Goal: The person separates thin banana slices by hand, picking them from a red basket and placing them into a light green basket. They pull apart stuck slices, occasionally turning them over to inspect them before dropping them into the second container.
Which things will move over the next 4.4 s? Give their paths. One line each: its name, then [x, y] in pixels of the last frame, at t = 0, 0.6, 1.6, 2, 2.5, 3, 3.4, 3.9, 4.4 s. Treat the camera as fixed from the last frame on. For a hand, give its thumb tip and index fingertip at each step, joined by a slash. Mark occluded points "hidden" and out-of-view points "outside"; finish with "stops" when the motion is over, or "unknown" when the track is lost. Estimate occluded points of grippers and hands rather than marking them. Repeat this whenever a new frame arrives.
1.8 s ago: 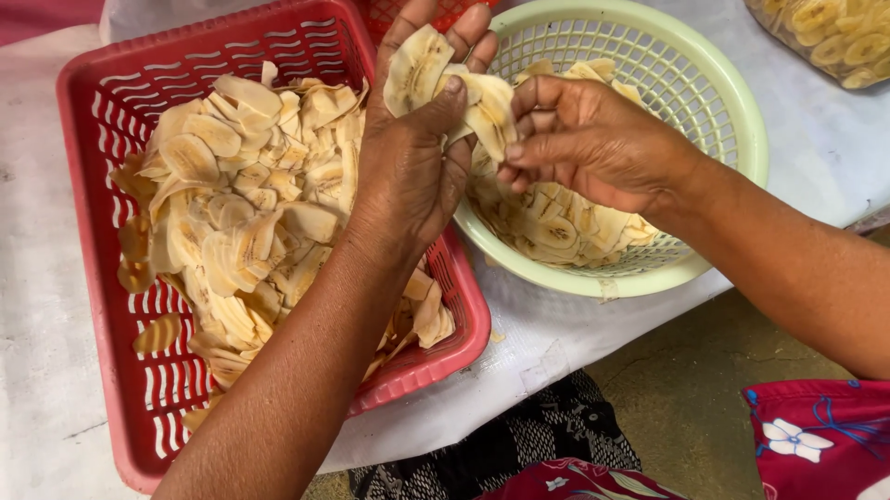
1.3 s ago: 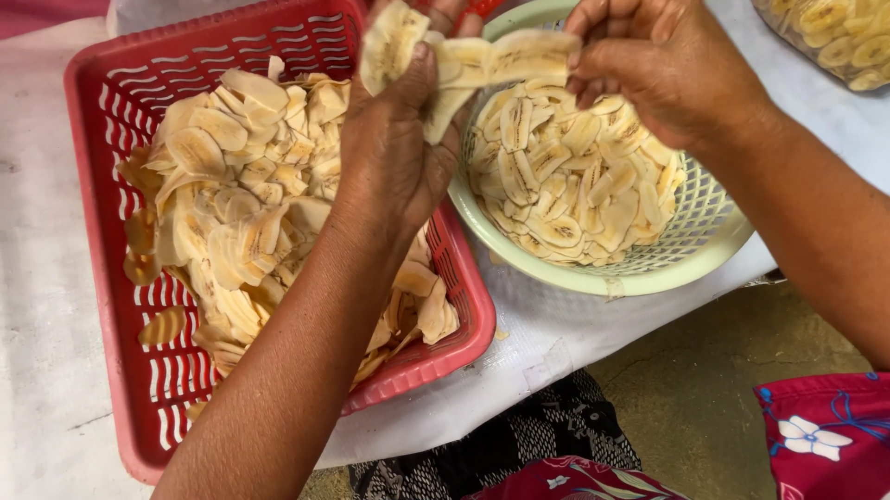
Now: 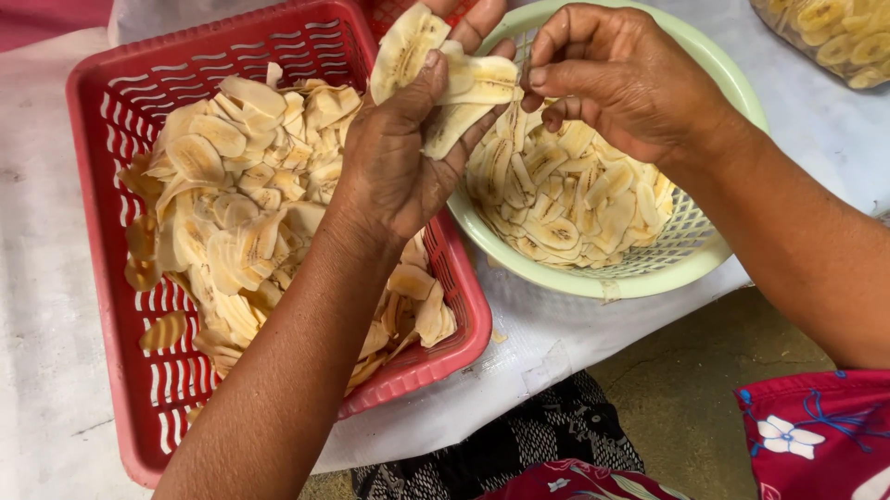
small bunch of banana slices: [438, 79] [447, 87] [467, 97] [485, 117] [428, 72] [470, 95] [445, 117] [462, 102] [489, 137]
left hand: [432, 57]/[452, 6] [487, 99]/[478, 48] [476, 91]/[472, 65] [510, 132]/[510, 120] [411, 51]/[440, 69] [463, 77]/[470, 83] [432, 75]/[444, 64] [445, 87]/[426, 45] [428, 95]/[417, 47]
right hand: [535, 80]/[537, 65] [522, 111]/[517, 101] [536, 114]/[507, 99] [531, 91]/[528, 69] [520, 91]/[506, 88] [534, 36]/[508, 42] [538, 50]/[533, 37] [532, 71]/[515, 56] [519, 133]/[512, 123]

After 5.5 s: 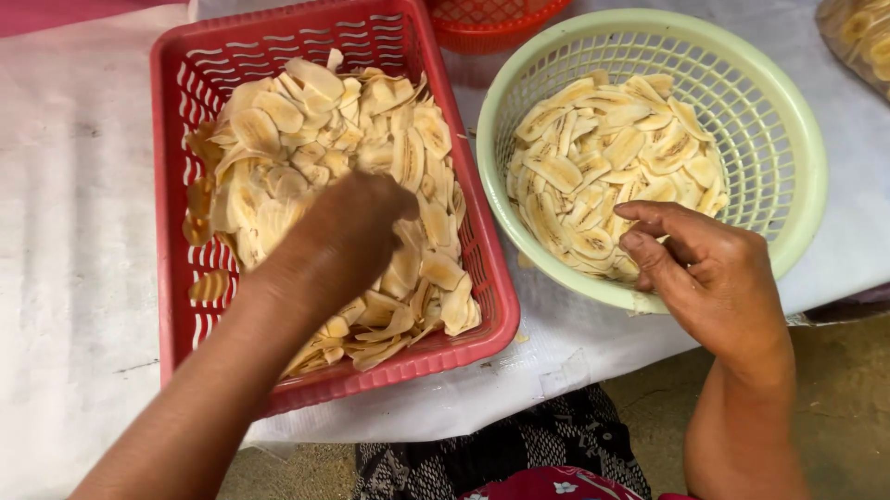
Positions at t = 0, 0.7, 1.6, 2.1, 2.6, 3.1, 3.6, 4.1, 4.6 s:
loose clump of banana slices: hidden hidden [393, 173] [379, 89] [351, 178] [361, 195] [361, 195] hidden hidden
stack of stuck banana slices: hidden hidden hidden hidden hidden hidden [294, 145] [442, 88] [545, 104]
left hand: [397, 238]/[413, 220] [400, 215]/[407, 151] [401, 176]/[395, 188] [364, 69]/[360, 64] [342, 179]/[361, 156] [323, 264]/[335, 202] [292, 155]/[310, 123] [442, 85]/[453, 68] [545, 97]/[554, 87]
right hand: [626, 241]/[623, 209] [603, 252]/[610, 217] [604, 260]/[607, 222] [571, 216]/[558, 164] [389, 155]/[362, 80] [392, 129]/[363, 77] [387, 72]/[374, 72] [499, 74]/[486, 59] [578, 107]/[587, 75]

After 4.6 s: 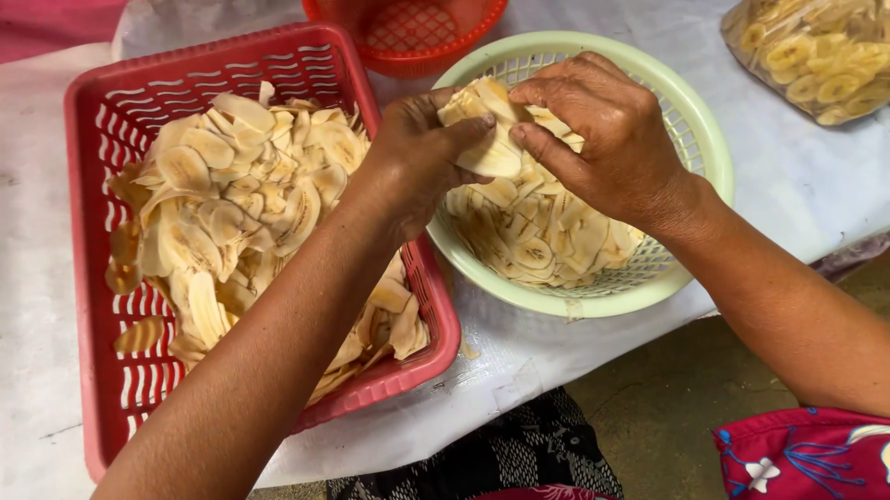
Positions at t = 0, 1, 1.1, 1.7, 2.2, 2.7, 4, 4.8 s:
stack of stuck banana slices: [487, 125] [477, 144] [482, 144] [495, 147] [489, 147] [429, 111] [510, 115] [420, 107]
left hand: [486, 118]/[494, 108] [472, 145]/[469, 106] [479, 145]/[473, 107] [486, 135]/[485, 126] [483, 133]/[484, 128] [409, 75]/[417, 65] [517, 154]/[502, 84] [398, 70]/[406, 81]
right hand: [517, 127]/[521, 97] [534, 98]/[521, 89] [536, 117]/[517, 107] [540, 117]/[535, 105] [534, 122]/[528, 109] [532, 111]/[521, 108] [540, 112]/[525, 96] [538, 167]/[534, 160]

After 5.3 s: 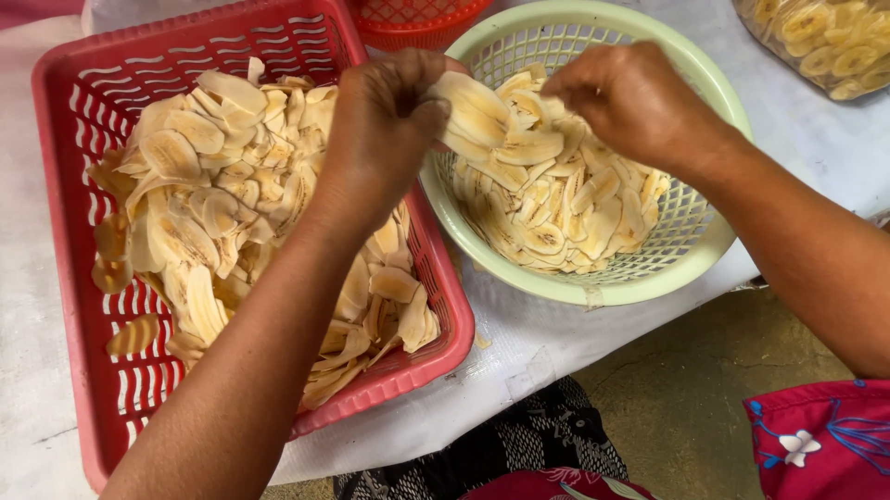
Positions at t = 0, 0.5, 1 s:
stack of stuck banana slices: [469, 114] [497, 112] [517, 116]
left hand: [445, 102]/[467, 85] [500, 124]/[481, 42] [485, 133]/[519, 43]
right hand: [555, 100]/[542, 94] [524, 121]/[518, 91] [536, 106]/[531, 76]

